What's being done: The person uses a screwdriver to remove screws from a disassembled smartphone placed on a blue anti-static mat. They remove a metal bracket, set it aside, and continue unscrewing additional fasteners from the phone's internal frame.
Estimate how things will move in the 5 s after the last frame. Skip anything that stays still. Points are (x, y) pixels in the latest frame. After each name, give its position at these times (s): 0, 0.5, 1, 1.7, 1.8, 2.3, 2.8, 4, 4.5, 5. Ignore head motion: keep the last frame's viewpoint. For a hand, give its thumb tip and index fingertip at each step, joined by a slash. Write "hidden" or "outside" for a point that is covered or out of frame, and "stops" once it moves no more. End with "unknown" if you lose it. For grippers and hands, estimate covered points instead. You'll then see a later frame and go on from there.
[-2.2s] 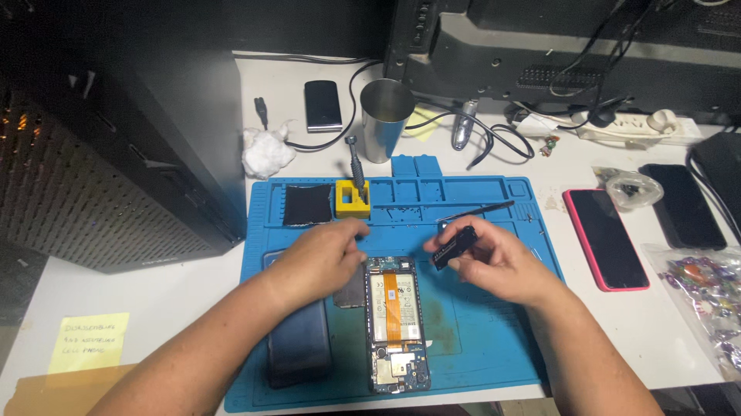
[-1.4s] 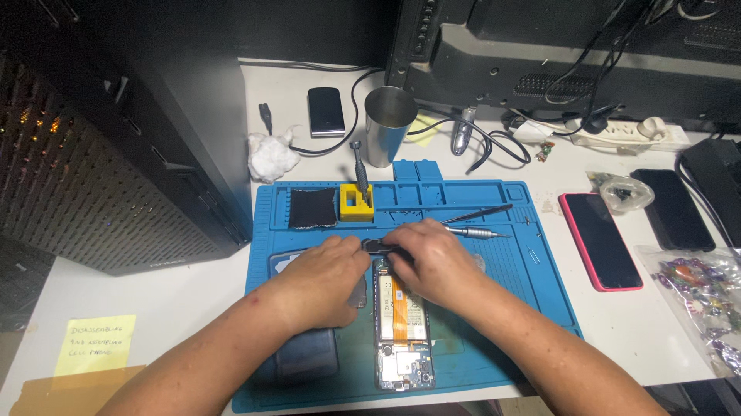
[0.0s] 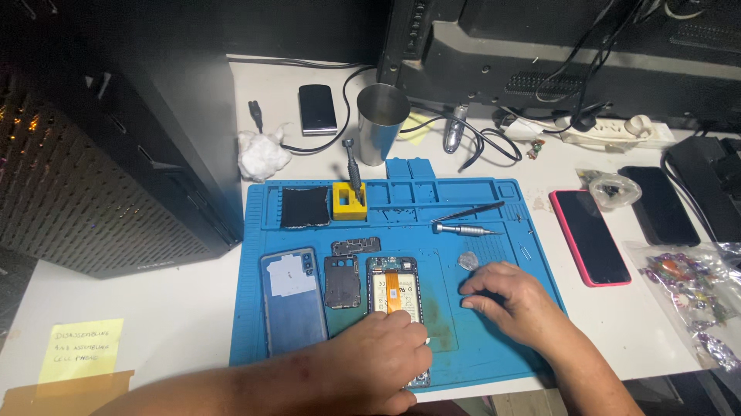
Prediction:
small black plastic speaker bracket: (355, 246) (355, 246) (355, 246) (355, 246) (355, 246) (355, 246) (363, 239) (413, 240) (402, 236) (385, 241)
left hand: (416, 400)/(411, 369) (411, 390)/(408, 356) (417, 379)/(422, 344) (417, 364)/(416, 333) (416, 366)/(413, 334) (361, 320)/(359, 270) (349, 254)/(343, 237) (378, 251)/(381, 241) (356, 219)/(364, 209) (366, 251)/(376, 237)
right hand: (463, 304)/(464, 294) (465, 298)/(470, 296) (465, 297)/(469, 295) (435, 253)/(441, 250) (427, 242)/(435, 238) (429, 244)/(429, 242) (425, 240)/(429, 236) (413, 256)/(413, 228) (417, 236)/(419, 209) (388, 253)/(385, 232)

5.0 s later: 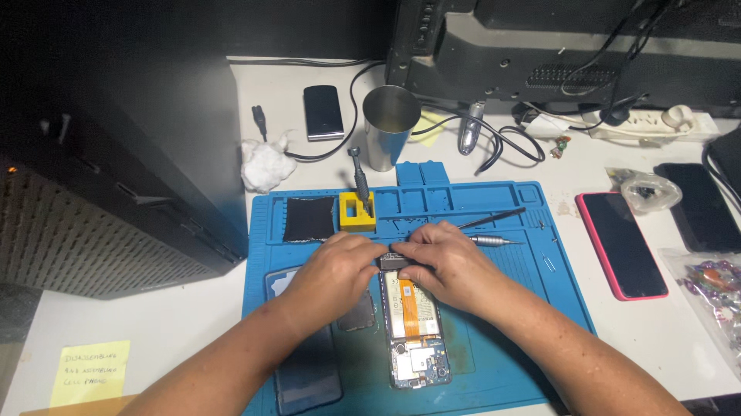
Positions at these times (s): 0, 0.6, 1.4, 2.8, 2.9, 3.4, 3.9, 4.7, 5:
dark gray motherboard cover plate: (358, 311) (358, 311) (358, 311) (386, 323) (398, 336) (415, 347) (416, 363) (422, 362) (425, 362)
left hand: (375, 267)/(385, 251) (380, 272)/(391, 264) (370, 269)/(390, 270) (397, 304)/(411, 291) (410, 324)/(417, 294) (401, 343)/(405, 326) (405, 360)/(410, 347) (412, 389)/(409, 360) (415, 393)/(415, 364)
right hand: (399, 270)/(395, 246) (432, 252)/(427, 245) (434, 271)/(422, 265) (422, 301)/(414, 258) (422, 329)/(416, 287) (442, 354)/(432, 331) (433, 396)/(424, 354) (444, 393)/(447, 367) (445, 391)/(444, 364)

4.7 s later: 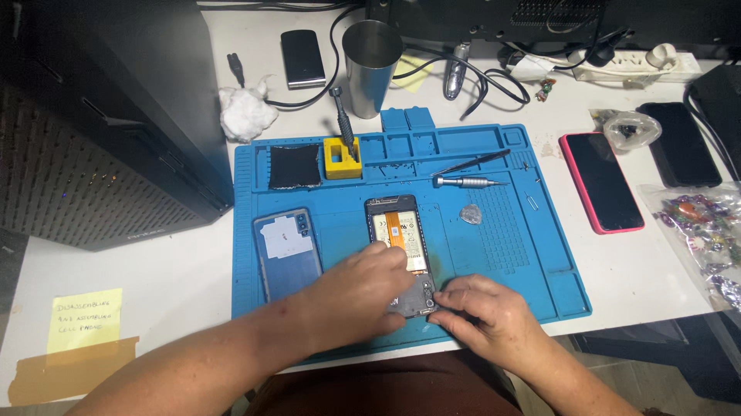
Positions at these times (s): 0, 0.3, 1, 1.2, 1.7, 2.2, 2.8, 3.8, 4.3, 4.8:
silver precision screwdriver: (468, 180) (468, 180) (468, 180) (468, 180) (455, 183) (444, 128) (460, 140) (458, 143) (440, 152) (437, 158)
left hand: (402, 321)/(398, 296) (405, 325)/(405, 299) (398, 325)/(401, 303) (391, 262)/(390, 229) (415, 260)/(396, 202) (404, 282)/(396, 212) (380, 237)/(392, 203) (373, 237)/(391, 205) stops
right hand: (432, 322)/(434, 299) (433, 320)/(432, 296) (444, 321)/(431, 303) (462, 236)/(453, 223) (466, 198)/(467, 190) (441, 151)/(437, 138) (455, 162)/(457, 149) (453, 165)/(456, 157) (438, 176)/(438, 167) (433, 183)/(436, 171)

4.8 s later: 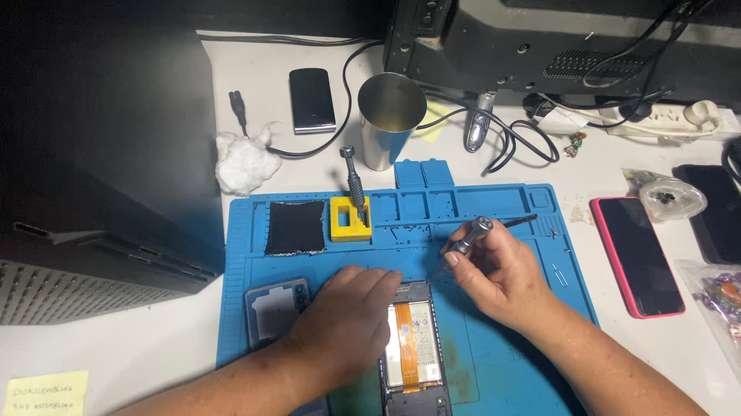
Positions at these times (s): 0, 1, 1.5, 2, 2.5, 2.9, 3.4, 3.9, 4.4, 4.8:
silver precision screwdriver: (462, 246) (458, 261) (455, 271) (457, 273) (472, 271) (476, 270) (475, 271) (473, 280) (472, 286) (471, 287)
left hand: (378, 314)/(401, 276) (378, 316)/(401, 277) (380, 319)/(408, 297) (396, 304)/(416, 277) (427, 301)/(430, 273) (427, 291)/(428, 286) (428, 293)/(429, 282) (423, 293)/(423, 290) (420, 292)/(419, 294) (428, 293)/(425, 289)
right hand: (451, 258)/(455, 243) (445, 277)/(452, 256) (446, 283)/(444, 264) (443, 285)/(442, 267) (455, 282)/(456, 261) (465, 280)/(466, 259) (464, 282)/(465, 261) (460, 292)/(462, 268) (454, 298)/(457, 276) (454, 298)/(457, 276)

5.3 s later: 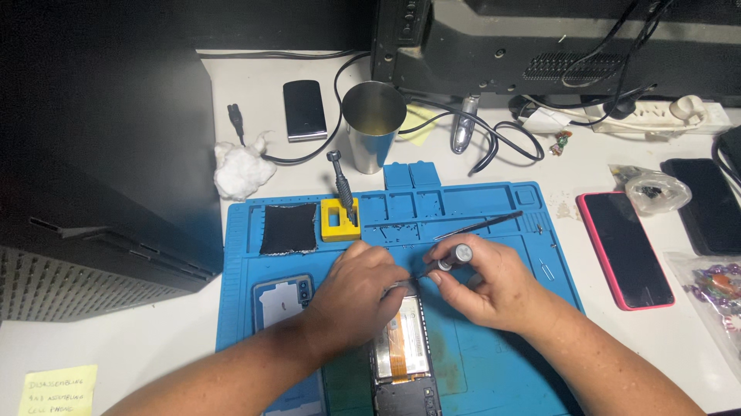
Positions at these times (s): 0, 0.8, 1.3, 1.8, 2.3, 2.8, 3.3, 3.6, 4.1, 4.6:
silver precision screwdriver: (445, 263) (442, 267) (438, 265) (442, 261) (436, 257) (436, 254) (438, 256) (434, 255) (436, 261) (472, 224)
left hand: (405, 291)/(407, 285) (404, 293)/(406, 285) (408, 258)/(415, 252) (442, 273)/(443, 261) (442, 272)/(439, 264) (442, 271)/(439, 261) (436, 272)/(441, 256) (426, 266)/(445, 261) (434, 269)/(451, 253) (407, 309)/(410, 295)
right hand: (434, 277)/(435, 257) (430, 280)/(430, 261) (424, 278)/(426, 257) (423, 285)/(434, 268) (421, 284)/(426, 226) (421, 281)/(425, 223) (414, 282)/(417, 225) (417, 282)/(417, 219) (421, 283)/(418, 262) (450, 233)/(451, 230)

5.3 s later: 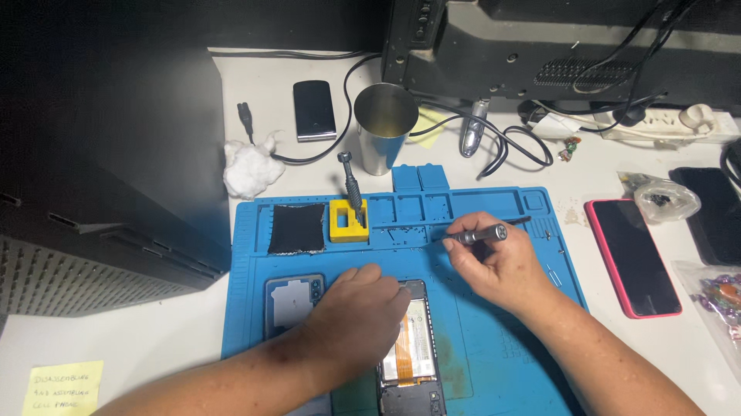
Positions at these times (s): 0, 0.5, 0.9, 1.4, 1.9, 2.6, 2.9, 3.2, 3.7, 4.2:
silver precision screwdriver: (470, 237) (463, 240) (472, 243) (459, 262) (456, 270) (451, 284) (451, 285) (451, 286) (452, 288) (440, 276)
left hand: (389, 312)/(392, 317) (398, 311)/(402, 304) (403, 295)/(406, 279) (399, 277)/(407, 268) (383, 267)/(393, 260) (387, 277)/(393, 288) (384, 278)/(389, 291) (385, 278)/(389, 294) (384, 278)/(391, 294) (385, 283)/(387, 299)
right hand: (449, 245)/(450, 237) (443, 249)/(446, 239) (451, 253)/(448, 243) (437, 269)/(438, 261) (436, 275)/(440, 263) (433, 293)/(437, 283) (432, 294)/(438, 284) (432, 295)/(438, 286) (432, 297)/(439, 289) (421, 293)/(420, 274)

